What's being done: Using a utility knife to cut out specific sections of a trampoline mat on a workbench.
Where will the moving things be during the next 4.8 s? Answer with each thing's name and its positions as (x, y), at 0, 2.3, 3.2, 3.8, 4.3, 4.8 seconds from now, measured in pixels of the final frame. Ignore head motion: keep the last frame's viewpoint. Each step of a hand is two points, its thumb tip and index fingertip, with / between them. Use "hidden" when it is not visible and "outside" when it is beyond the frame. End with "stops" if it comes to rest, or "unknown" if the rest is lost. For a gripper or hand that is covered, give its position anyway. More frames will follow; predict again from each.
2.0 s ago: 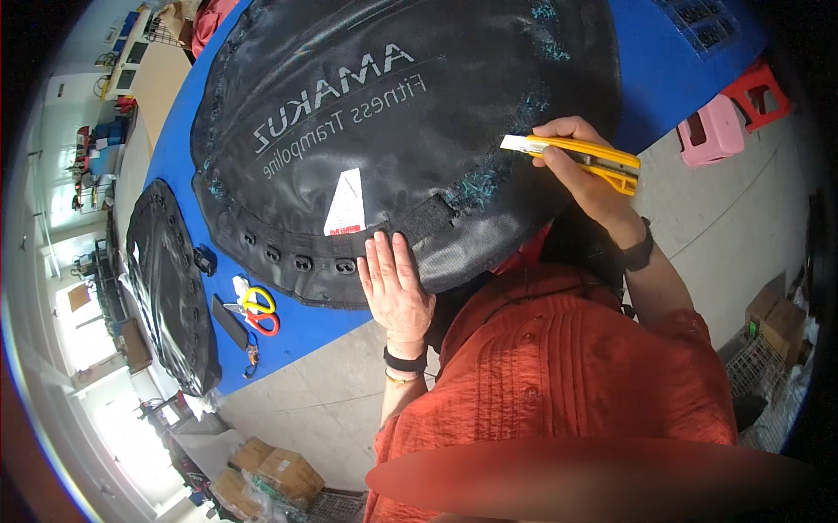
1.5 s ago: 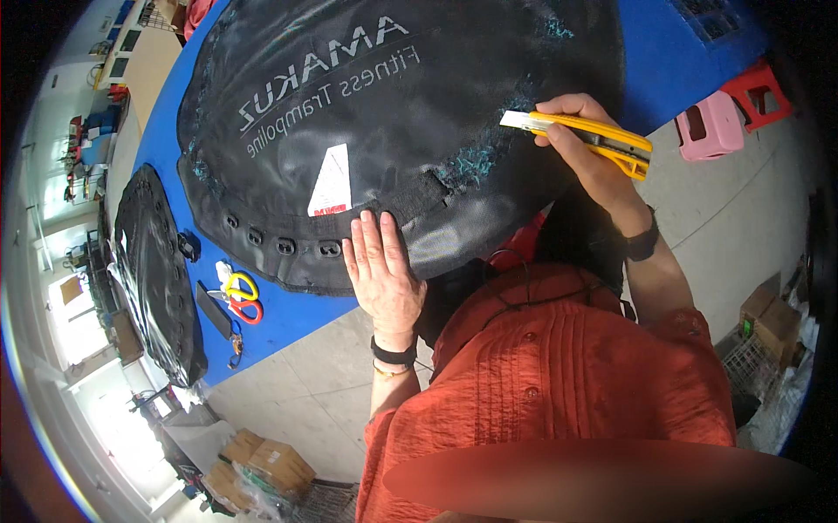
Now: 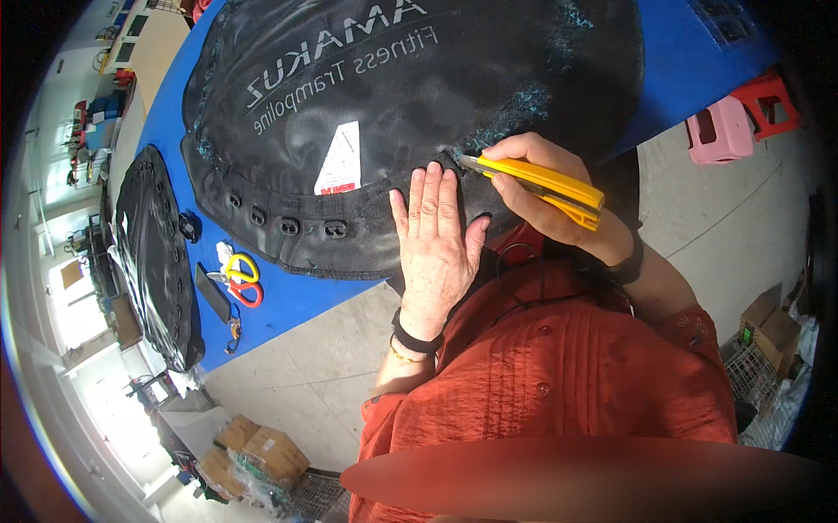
yellow utility knife: (541, 184) (527, 168) (538, 172) (547, 170) (550, 169) (544, 172)
left hand: (482, 220)/(447, 172) (479, 214)/(446, 169) (477, 212)/(445, 169) (449, 197)/(433, 164) (440, 179)/(413, 176) (426, 178)/(406, 173)
right hand: (501, 177)/(496, 158) (490, 165)/(485, 150) (501, 174)/(499, 162) stops

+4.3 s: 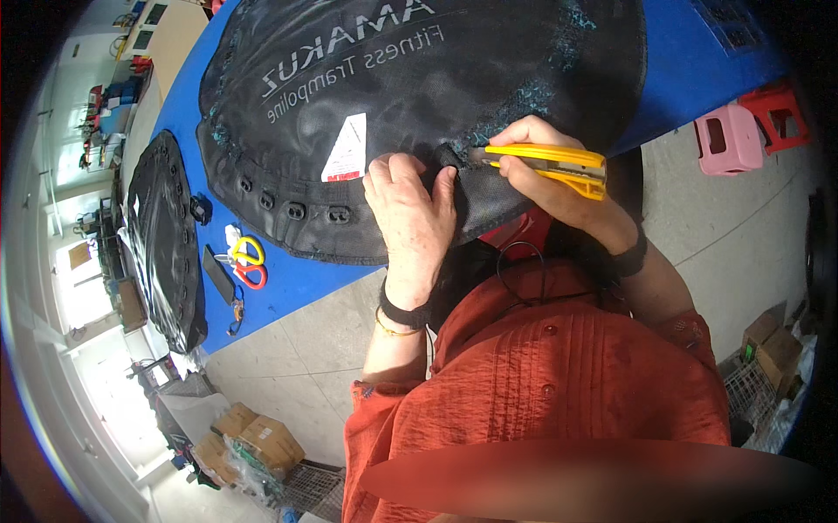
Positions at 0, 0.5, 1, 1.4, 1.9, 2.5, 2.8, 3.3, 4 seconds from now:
yellow utility knife: (549, 163) (542, 166) (545, 165) (537, 165) (546, 168) (540, 162) (544, 164) (534, 156) (542, 165)

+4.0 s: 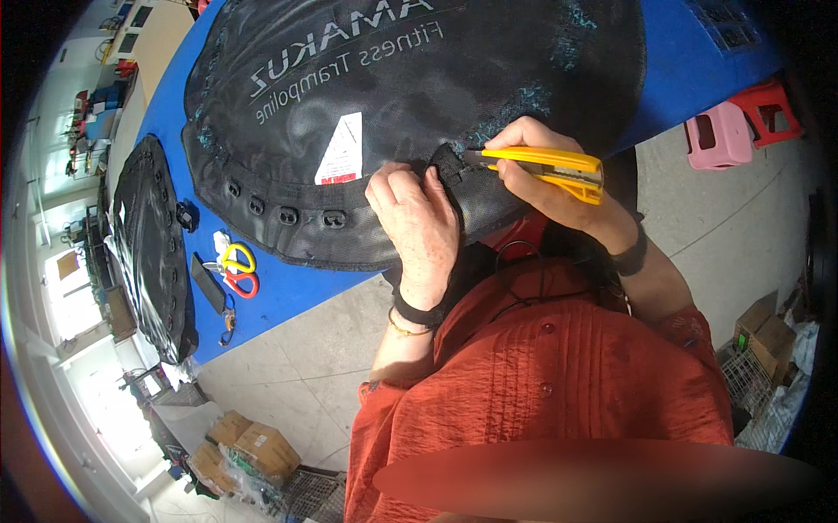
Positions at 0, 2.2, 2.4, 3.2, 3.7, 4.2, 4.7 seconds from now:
yellow utility knife: (545, 166) (534, 165) (536, 165) (547, 168) (541, 172) (535, 172) (537, 183)

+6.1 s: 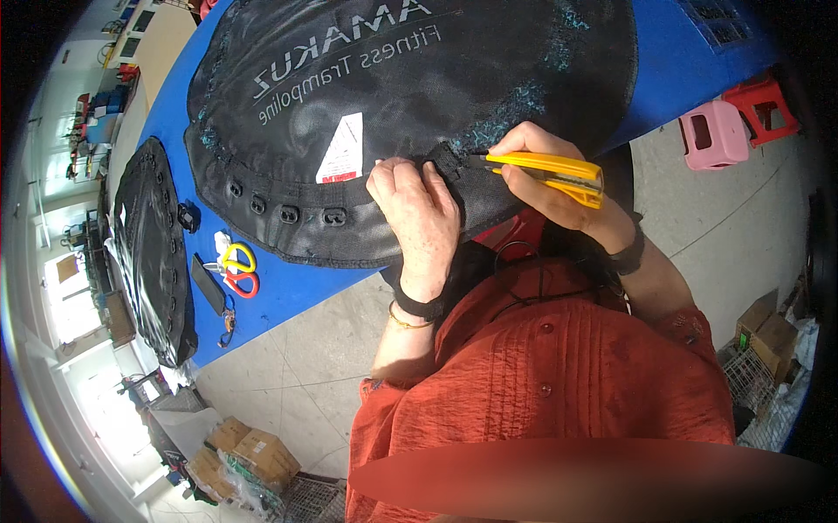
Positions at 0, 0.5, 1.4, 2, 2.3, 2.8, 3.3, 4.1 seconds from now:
left hand: (426, 169)/(414, 163) (442, 163)/(417, 165) (433, 168)/(416, 165) stops
right hand: (508, 173)/(504, 158) (508, 173)/(503, 159) (494, 165)/(488, 147) (503, 175)/(499, 160) (510, 171)/(506, 160) (500, 170)/(498, 158) (506, 173)/(501, 161) (501, 170)/(495, 150)

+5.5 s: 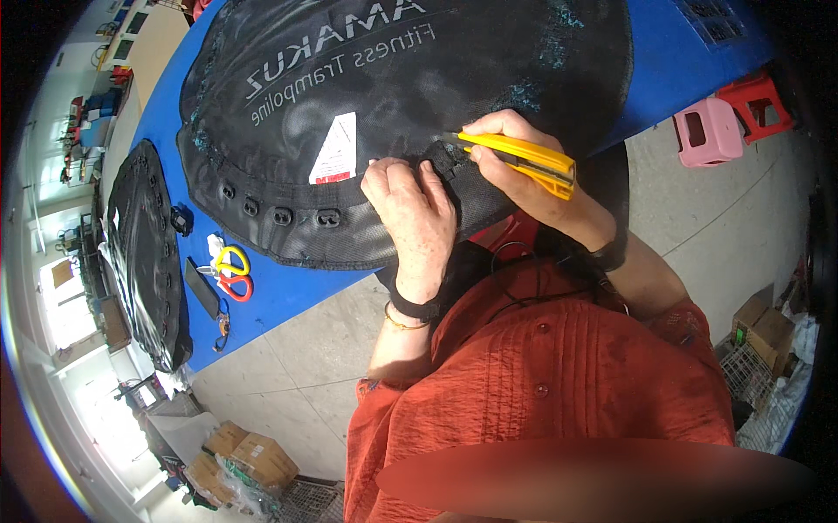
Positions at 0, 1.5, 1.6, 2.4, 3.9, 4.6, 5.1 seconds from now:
yellow utility knife: (517, 157) (527, 161) (528, 161) (562, 148) (562, 136) (563, 118) (560, 114)
left hand: (424, 169)/(410, 165) (421, 168)/(410, 167) (422, 167)/(411, 166) (407, 185)/(391, 180) (409, 192)/(400, 188) (421, 173)/(405, 170) (421, 169)/(404, 165)
right hand: (480, 154)/(475, 135) (489, 162)/(485, 146) (490, 162)/(487, 147) (523, 139)/(521, 120) (532, 138)/(526, 107) (531, 115)/(526, 94) (528, 113)/(524, 93)

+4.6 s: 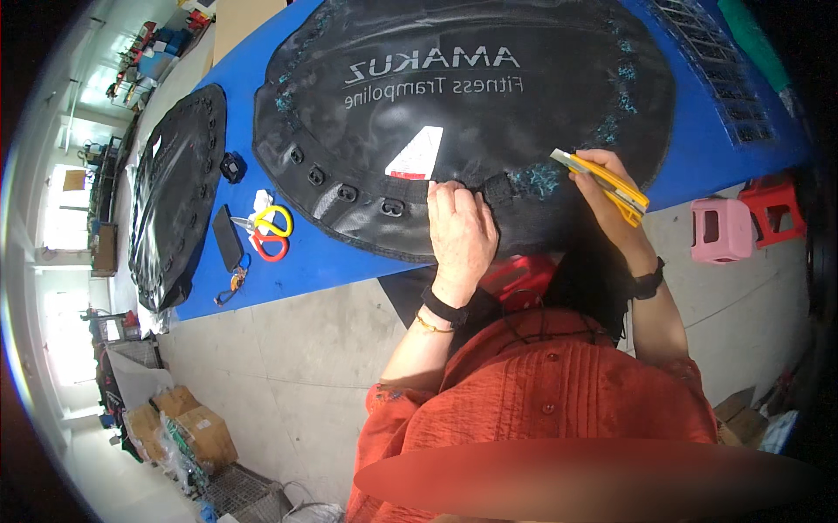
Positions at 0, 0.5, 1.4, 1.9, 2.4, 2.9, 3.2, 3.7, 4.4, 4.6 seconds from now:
yellow utility knife: (605, 182) (603, 178) (604, 186) (601, 189) (605, 190) (564, 210) (558, 210) (570, 226) (576, 218) (567, 212)
left hand: (479, 197)/(468, 190) (480, 194)/(468, 186) (499, 215)/(493, 207) (480, 187)/(467, 166) (496, 183)/(481, 179) stops
right hand: (581, 173)/(580, 156) (579, 171)/(579, 155) (579, 174)/(580, 158) (578, 179)/(580, 159) (578, 182)/(580, 161) (536, 204)/(538, 177) (534, 203)/(536, 176) (545, 213)/(547, 193) (549, 209)/(547, 184) (540, 204)/(540, 181)

